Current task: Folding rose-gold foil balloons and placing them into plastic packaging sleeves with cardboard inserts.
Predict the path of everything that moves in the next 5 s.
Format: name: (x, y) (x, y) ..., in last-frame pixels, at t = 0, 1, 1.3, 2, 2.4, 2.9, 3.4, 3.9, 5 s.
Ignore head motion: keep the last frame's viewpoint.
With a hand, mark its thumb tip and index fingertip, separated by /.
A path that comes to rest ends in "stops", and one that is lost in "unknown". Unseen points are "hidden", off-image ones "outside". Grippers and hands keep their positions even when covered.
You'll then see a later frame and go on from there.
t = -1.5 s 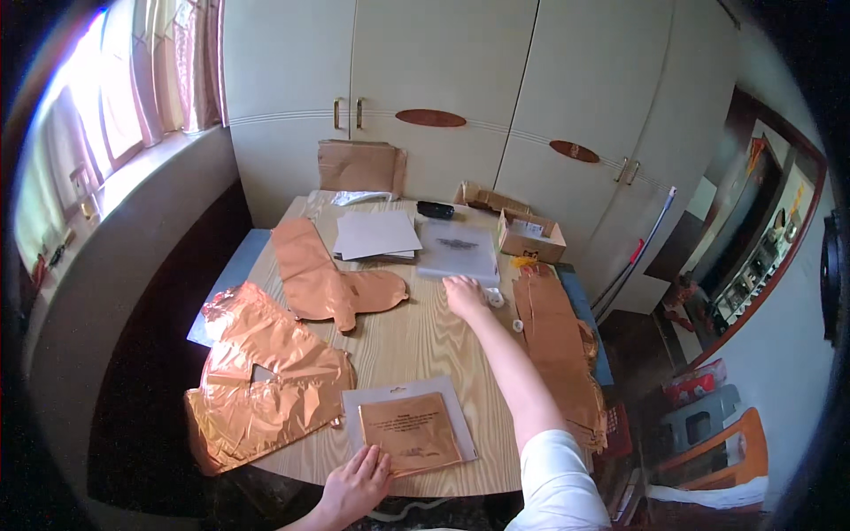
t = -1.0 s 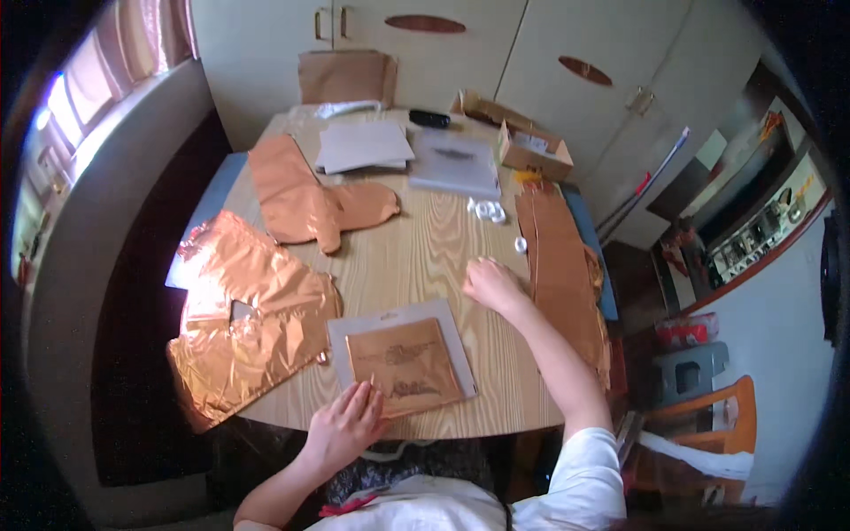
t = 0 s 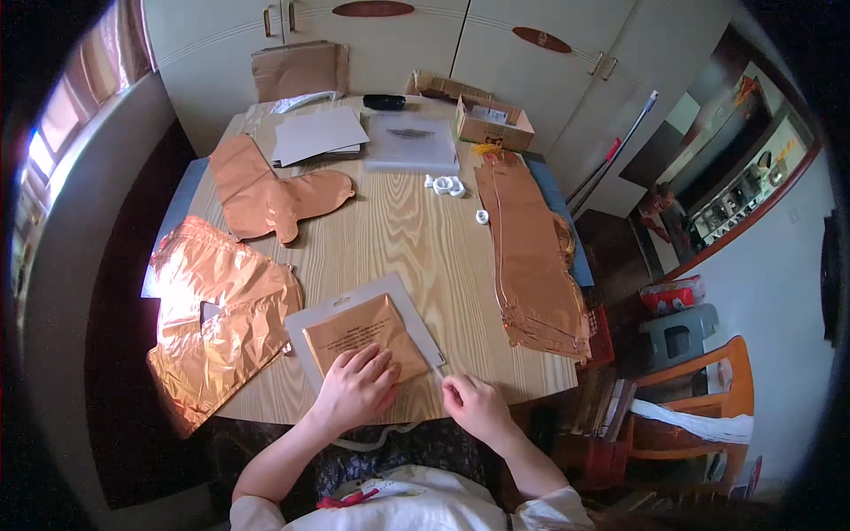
clear plastic sleeve with folded balloon and card: (363, 340) (362, 339) (365, 341) (372, 345) (385, 346) (385, 340) (385, 337) (387, 342) (387, 345)
single clear plastic straw: (437, 372) (429, 357) (428, 353) (425, 343) (437, 343) (432, 352) stops
left hand: (393, 387)/(397, 367) (392, 384)/(396, 364) (392, 389)/(397, 367) (393, 399)/(401, 375) (349, 407)/(350, 390) (344, 401)/(345, 389) (341, 403)/(342, 392) (336, 418)/(345, 391) (352, 428)/(358, 397)
right hand: (447, 390)/(450, 386) (437, 380)/(437, 361) (447, 398)/(435, 375) (442, 382)/(435, 371) (449, 381)/(443, 370) (419, 391)/(414, 380) (421, 388)/(414, 380) (362, 431)/(357, 421) (599, 349)/(588, 347)

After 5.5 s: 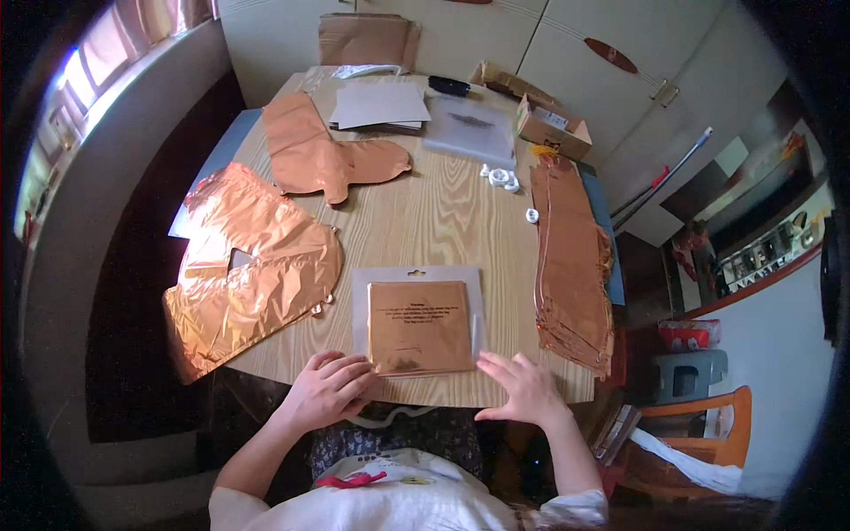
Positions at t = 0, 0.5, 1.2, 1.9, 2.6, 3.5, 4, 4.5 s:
clear plastic sleeve with folded balloon and card: (418, 324) (417, 334) (420, 337) (419, 338) (419, 340) (421, 333) (414, 373) (420, 366)
single clear plastic straw: (475, 337) (475, 337) (479, 348) (478, 356) (478, 356) (478, 356) hidden hidden
left hand: (364, 398)/(376, 374) (355, 395)/(362, 383) (357, 396)/(363, 387) (356, 386)/(356, 381) (359, 379)/(353, 377) (390, 404)/(385, 363) (361, 433)/(360, 410) (344, 404)/(346, 397)
right hand: (477, 414)/(485, 363) (467, 422)/(473, 382) (464, 411)/(467, 382) (472, 406)/(480, 387) (475, 384)/(485, 383) (458, 396)/(453, 382) (464, 425)/(458, 417) (495, 409)/(512, 388)

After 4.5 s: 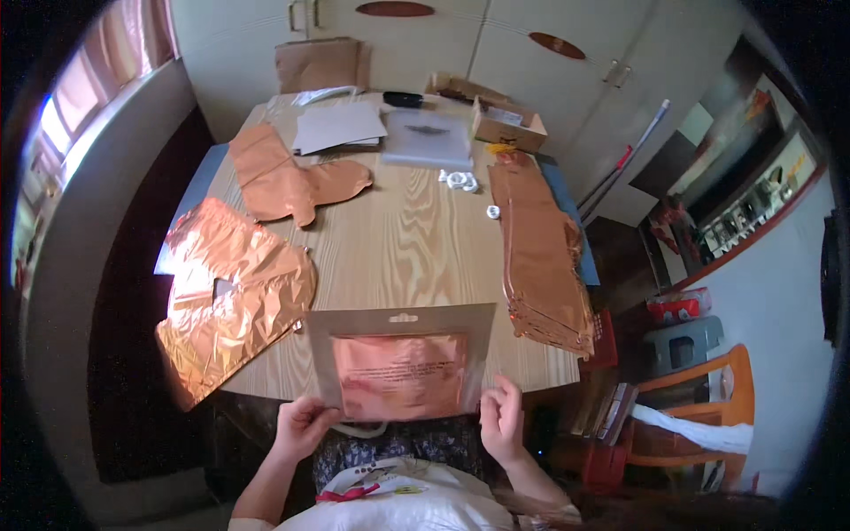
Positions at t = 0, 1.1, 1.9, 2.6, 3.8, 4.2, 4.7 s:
clear plastic sleeve with folded balloon and card: (400, 368) (534, 447) hidden hidden hidden hidden hidden
small open cardboard box of straws: (509, 125) (509, 125) (509, 125) (509, 125) (512, 99) (436, 254) (433, 308)
left hand: (334, 414)/(334, 407) (480, 444)/(496, 413) (438, 439)/(443, 420) (434, 388)/(438, 360) (247, 403)/(250, 410) (207, 420)/(210, 425) (171, 396)/(164, 392)
right hand: (480, 400)/(492, 377) (567, 461)/(570, 465) (547, 333)/(546, 335) (536, 283)/(518, 313) (515, 128)/(512, 124) (446, 306)/(429, 293) (431, 320)/(424, 284)

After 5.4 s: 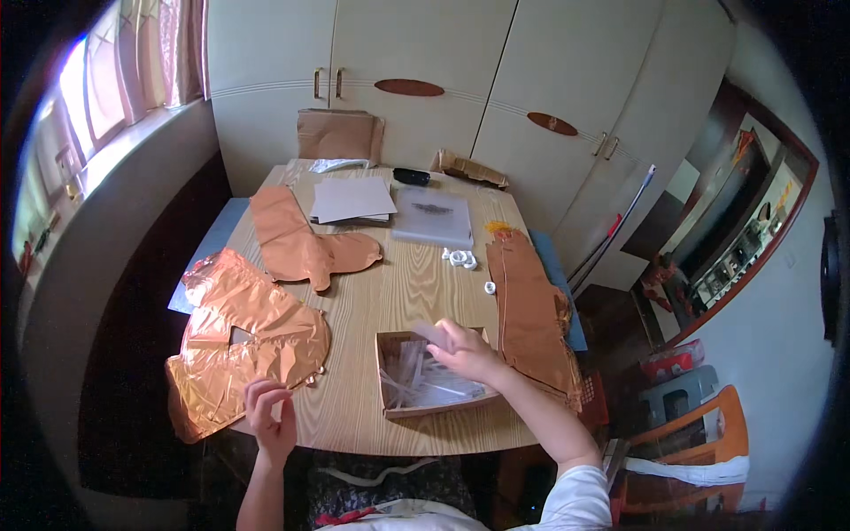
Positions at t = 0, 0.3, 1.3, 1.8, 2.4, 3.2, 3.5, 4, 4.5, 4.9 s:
bunch of clear plastic straws: (433, 336) (469, 314) (447, 241) (441, 255) (448, 266) (438, 265) (419, 281) (425, 259) stops
left hand: (286, 398)/(287, 394) (376, 373)/(372, 347) (442, 281)/(436, 246) (437, 282)/(439, 263) (398, 273)/(396, 268) (415, 259)/(415, 259) (399, 251)/(401, 254) (400, 252)/(402, 253) (420, 280)/(418, 279) (426, 287)/(428, 276)
right hand: (427, 351)/(438, 329) (454, 303)/(452, 305) (447, 230)/(437, 234) (421, 262)/(426, 254) (430, 269)/(434, 269) (423, 268)/(427, 257) (414, 287)/(418, 267) (402, 267)/(413, 247) (457, 290)/(460, 276) (468, 412)/(468, 398)

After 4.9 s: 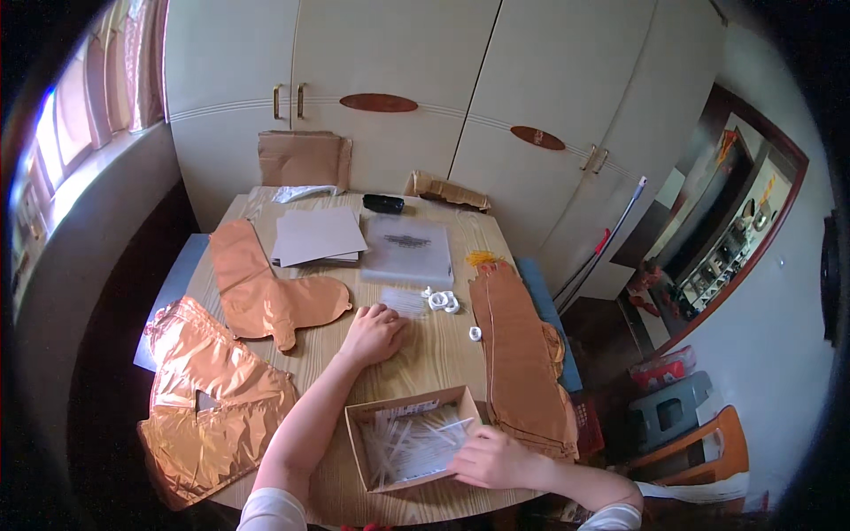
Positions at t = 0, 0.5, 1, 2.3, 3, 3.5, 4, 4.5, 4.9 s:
small open cardboard box of straws: (416, 438) (510, 222) (487, 223) (488, 234) stops
rose-gold letter A foil balloon: (215, 402) (215, 402) (215, 402) (215, 402) (207, 400) (206, 402) (210, 400) (92, 362) (100, 387)
left hand: (403, 336)/(404, 323) (399, 336)/(399, 320) (397, 340)/(400, 322) (304, 373)/(301, 350) (257, 443)/(250, 424) (250, 436)/(243, 436) (228, 418)/(221, 421) unknown
right hand: (456, 479)/(455, 466) (526, 247)/(529, 242) (508, 233)/(502, 228) (388, 467)/(373, 442) (290, 447)/(275, 414) (280, 434)/(265, 412) (290, 420)/(283, 414) (289, 442)/(278, 416) (275, 438)/(270, 382)

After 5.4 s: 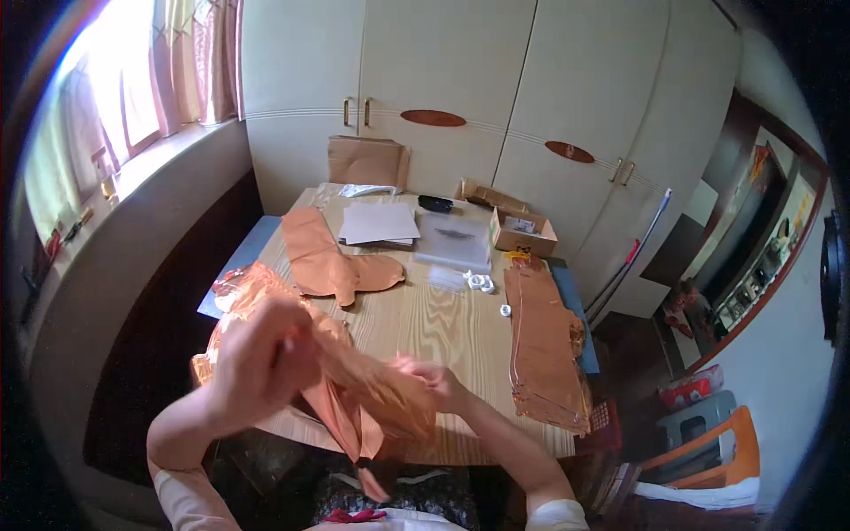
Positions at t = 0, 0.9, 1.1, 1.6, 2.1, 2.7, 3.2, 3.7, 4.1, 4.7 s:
rose-gold letter A foil balloon: (356, 392) (432, 388) (438, 389) (441, 388) (430, 371) stops
long rose-gold foil balloon: (546, 344) (546, 344) (538, 338) (540, 340) (545, 335) (554, 369) (524, 392) (488, 386) (449, 385) (428, 384)
left hand: (307, 335)/(304, 323) (401, 329)/(394, 312) (422, 382)/(428, 342) (437, 387)/(443, 350) (512, 396)/(517, 375) (516, 336)/(518, 346) (505, 393)/(507, 352) (458, 337)/(456, 329) (412, 344)/(394, 301) (400, 333)/(395, 323)
right hand: (399, 388)/(389, 374) (514, 372)/(523, 359) (518, 373)/(532, 351) (528, 367)/(529, 365) (589, 338)/(579, 349) (533, 392)/(531, 389) (469, 450)/(471, 449) (453, 449)/(454, 445) (442, 433)/(451, 408) (471, 412)/(481, 392)

